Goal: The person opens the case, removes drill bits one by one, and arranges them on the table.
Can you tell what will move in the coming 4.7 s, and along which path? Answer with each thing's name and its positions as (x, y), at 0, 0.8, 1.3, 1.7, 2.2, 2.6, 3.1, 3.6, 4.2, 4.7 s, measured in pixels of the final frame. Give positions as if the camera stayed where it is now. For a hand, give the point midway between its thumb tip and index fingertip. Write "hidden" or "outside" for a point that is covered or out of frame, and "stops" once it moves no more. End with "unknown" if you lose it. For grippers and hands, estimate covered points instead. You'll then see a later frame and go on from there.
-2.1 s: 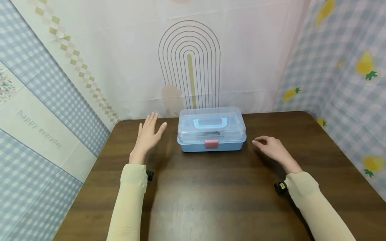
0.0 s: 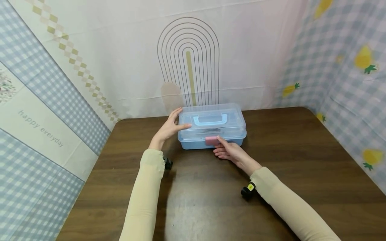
left hand: (188, 116) (188, 116) (188, 116) (188, 116) (188, 116) (188, 116) (190, 119) (194, 129) (193, 125) (189, 118)
right hand: (217, 142) (217, 143) (217, 140) (218, 140) (218, 145) (218, 149) (217, 151) (217, 152) (217, 152) (216, 156)

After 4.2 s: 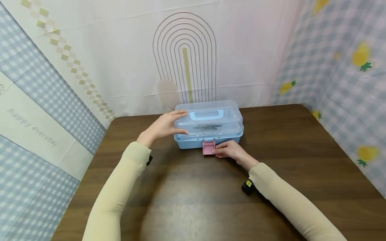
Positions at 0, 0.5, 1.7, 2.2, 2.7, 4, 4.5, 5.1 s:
blue plastic case with clear lid and pink latch: (208, 127) (206, 129) (207, 131) (207, 130) (207, 130) (206, 129) (208, 132) (209, 136)
left hand: (190, 123) (187, 116) (183, 100) (182, 91) (182, 86) (173, 82) (174, 89) (179, 97)
right hand: (215, 150) (213, 154) (215, 161) (215, 161) (215, 161) (214, 162) (217, 166) (217, 173)

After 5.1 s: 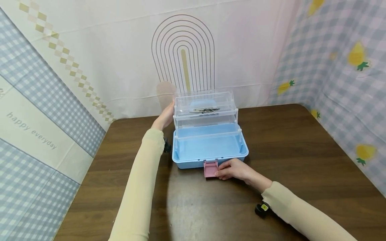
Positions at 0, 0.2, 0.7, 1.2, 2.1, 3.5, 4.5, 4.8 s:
left hand: (178, 98) (180, 100) (181, 106) (182, 108) (170, 104) (182, 144) stops
right hand: (217, 174) (217, 175) (217, 176) (216, 175) (227, 172) (255, 112) (221, 93) (219, 98)

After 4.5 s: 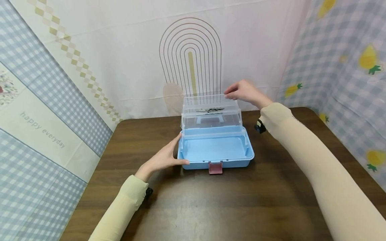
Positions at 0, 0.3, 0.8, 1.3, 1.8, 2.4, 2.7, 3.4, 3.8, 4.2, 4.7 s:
thin silver drill bit: hidden hidden hidden hidden hidden (212, 109) (212, 109) (213, 101) (226, 92) (247, 85) (263, 91)
right hand: (226, 95) (225, 100) (223, 106) (222, 108) (222, 109) (223, 110) (223, 110) (225, 101) (238, 92) (258, 85) (274, 89)

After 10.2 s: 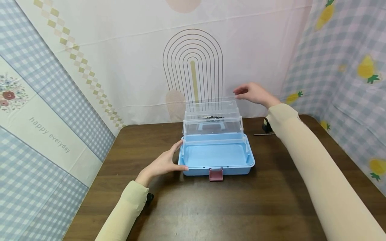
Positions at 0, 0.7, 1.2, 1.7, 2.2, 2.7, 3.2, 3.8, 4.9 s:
dark twist drill bit: hidden hidden (215, 118) (214, 117) (213, 117) (214, 116) (215, 113) (218, 108) (250, 101)
right hand: (236, 95) (225, 109) (225, 115) (224, 116) (224, 117) (224, 116) (225, 111) (228, 106) (261, 101)

